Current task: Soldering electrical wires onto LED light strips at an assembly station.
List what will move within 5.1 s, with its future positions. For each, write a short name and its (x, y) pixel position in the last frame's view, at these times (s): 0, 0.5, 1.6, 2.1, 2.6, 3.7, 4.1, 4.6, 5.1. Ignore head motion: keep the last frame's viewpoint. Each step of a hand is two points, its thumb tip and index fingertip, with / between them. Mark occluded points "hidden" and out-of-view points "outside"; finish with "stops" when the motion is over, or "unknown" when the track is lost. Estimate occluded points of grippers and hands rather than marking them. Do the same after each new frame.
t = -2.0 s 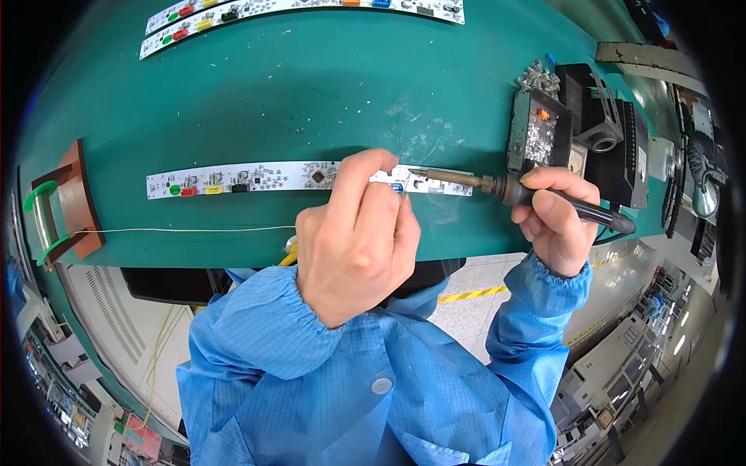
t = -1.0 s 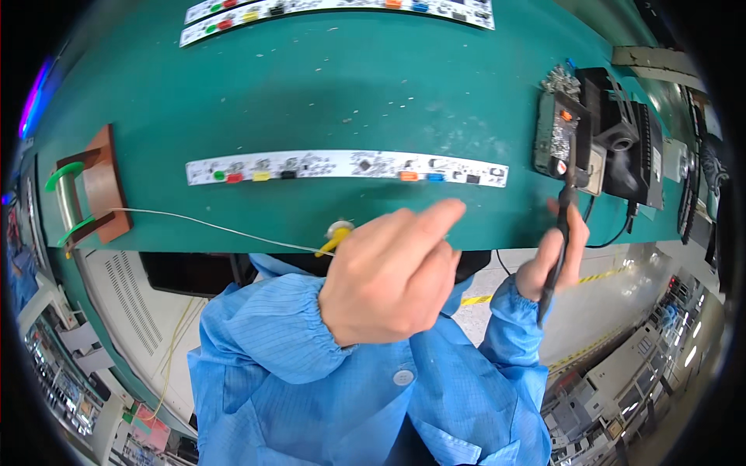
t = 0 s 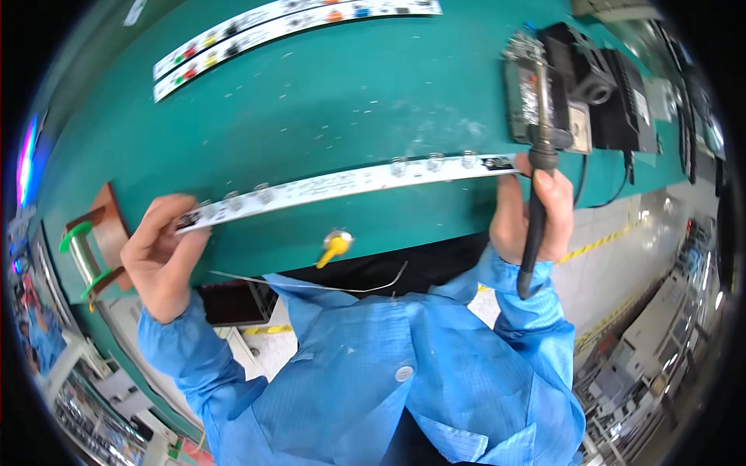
soldering iron with black handle: (543, 157) (546, 141) (559, 133) (534, 148) (548, 143) (568, 133) (599, 137) (567, 152) (566, 149)
white LED circuit strip: (344, 184) (361, 182) (368, 186) (328, 178) (358, 170) (376, 169) outside outside outside
left hand: (194, 234)/(185, 202) (182, 233)/(177, 212) (203, 253)/(186, 224) (160, 229)/(152, 202) (147, 243)/(134, 205) (130, 227)/(132, 201) (99, 63)/(116, 80) outside (278, 43)/(274, 24)
right hand: (506, 174)/(540, 168) (510, 186)/(558, 154) (538, 171)/(565, 140) (497, 195)/(547, 160) (526, 190)/(561, 143) (536, 187)/(572, 136) (582, 186)/(605, 140) (545, 198)/(574, 158) (545, 189)/(574, 154)

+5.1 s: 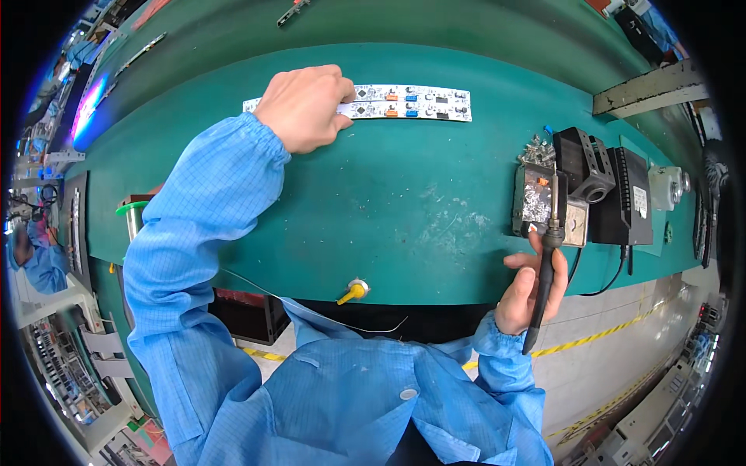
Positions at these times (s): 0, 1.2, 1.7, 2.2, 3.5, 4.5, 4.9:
soldering iron with black handle: (551, 240) (510, 264) (501, 281) (520, 271) (512, 258) (561, 265) (474, 214)
thin silver solder wire: (309, 310) (269, 302) (300, 288) (305, 266) (309, 266) (308, 264) (252, 259)
white LED circuit strip: (356, 111) (369, 235) (369, 235) (369, 236) (368, 238) (368, 237) (372, 233)
left hand: (342, 119)/(341, 100) (390, 346)/(398, 338) (418, 334)/(423, 330) (426, 273)/(419, 279) (427, 273)/(419, 276) (426, 274)/(419, 277) (361, 284)/(355, 283)
right hand: (527, 273)/(559, 244) (476, 316)/(518, 274) (477, 319)/(522, 286) (541, 285)/(533, 267) (538, 262)/(524, 246) (563, 289)/(560, 263) (465, 254)/(471, 225)

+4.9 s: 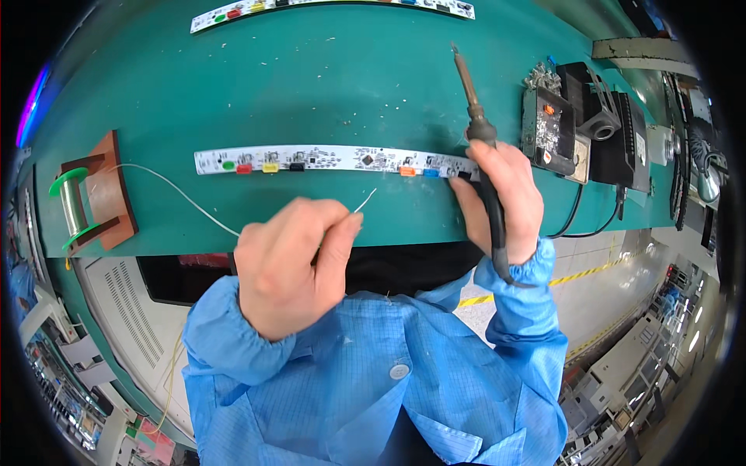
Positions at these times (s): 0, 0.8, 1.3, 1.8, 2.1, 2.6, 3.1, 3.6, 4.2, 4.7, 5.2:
soldering iron with black handle: (481, 135) (438, 222) (437, 224) (543, 230) (543, 192) (487, 127) (523, 153) (543, 155) (574, 143) (570, 140) (553, 168)
thin silver solder wire: (198, 207) (190, 165) (190, 168) (172, 175) (231, 204) stops
white LED circuit strip: (356, 158) (314, 155) (315, 158) (334, 147) (343, 157) (324, 149) (357, 147) (367, 140) (392, 137) (399, 131) outside
left hand: (350, 224)/(344, 222) (366, 171)/(365, 167) (373, 171)/(372, 166) (352, 196)/(339, 207) (256, 189)/(252, 157) (244, 172)/(240, 149) (196, 166)/(207, 137) (160, 152)/(167, 115) (114, 164)/(123, 116) (134, 171)/(140, 113) outside
right hand: (467, 182)/(483, 145) (439, 246)/(446, 227) (437, 246)/(444, 228) (529, 262)/(540, 235) (522, 220)/(536, 197) (480, 167)/(489, 138) (506, 173)/(525, 163) (509, 185)/(553, 156) (533, 184)/(582, 147) (542, 172)/(575, 142) (528, 200)/(558, 174)

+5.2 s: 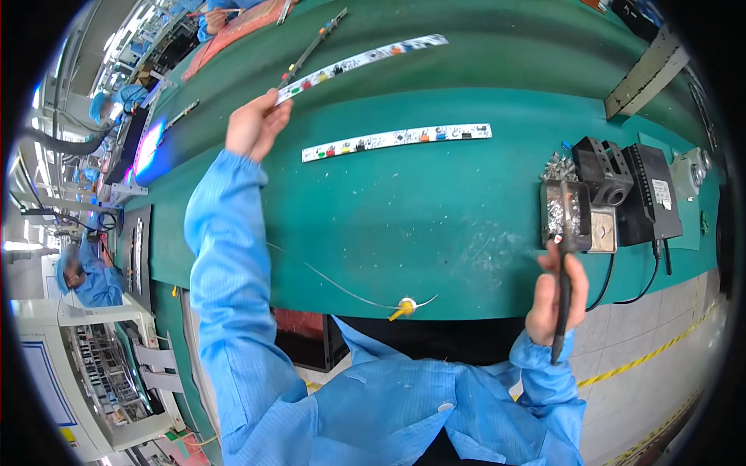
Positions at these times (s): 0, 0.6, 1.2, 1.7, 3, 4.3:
soldering iron with black handle: (565, 248) (553, 254) (552, 259) (564, 254) (553, 252) (533, 271)
thin silver solder wire: (332, 283) (332, 283) (332, 283) (332, 283) (304, 267) (310, 287)
white LED circuit strip: (356, 62) (349, 48) stops
white LED circuit strip: (394, 139) (396, 143) (414, 249) stops
left hand: (272, 93)/(282, 96) (375, 161)/(374, 138) (381, 269)/(376, 230) (104, 365)/(25, 292) (419, 341)/(424, 327) (399, 347)/(403, 344)
right hand: (546, 280)/(569, 252) (535, 280)/(555, 256) (535, 282)/(555, 261) (545, 273)/(563, 252) (539, 273)/(556, 251) (510, 300)/(529, 271)

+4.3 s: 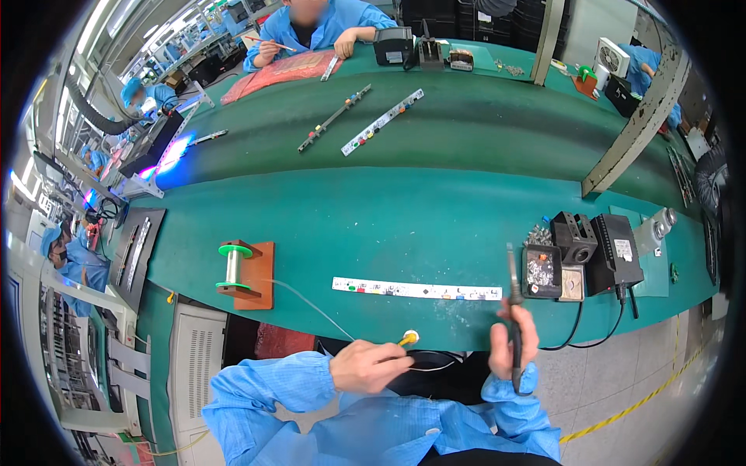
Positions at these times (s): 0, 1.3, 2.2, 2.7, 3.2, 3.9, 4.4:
soldering iron with black handle: (515, 305) (481, 296) (455, 322) (472, 325) (547, 310) (521, 292) (522, 294)
thin silver solder wire: (321, 312) (334, 302) (334, 304) (334, 304) (361, 311) (365, 304) (365, 307)
left hand: (400, 368)/(406, 362) (419, 306)/(415, 311) (423, 303)/(418, 308) (423, 307)/(417, 309) (456, 321)/(458, 318) (454, 306)/(452, 305) (456, 309)/(455, 308)
right hand: (496, 329)/(512, 305) (475, 322)/(483, 301) (457, 335)/(454, 327) (470, 339)/(474, 332) (548, 327)/(553, 311) (534, 294)/(529, 285) (536, 297)/(532, 287)

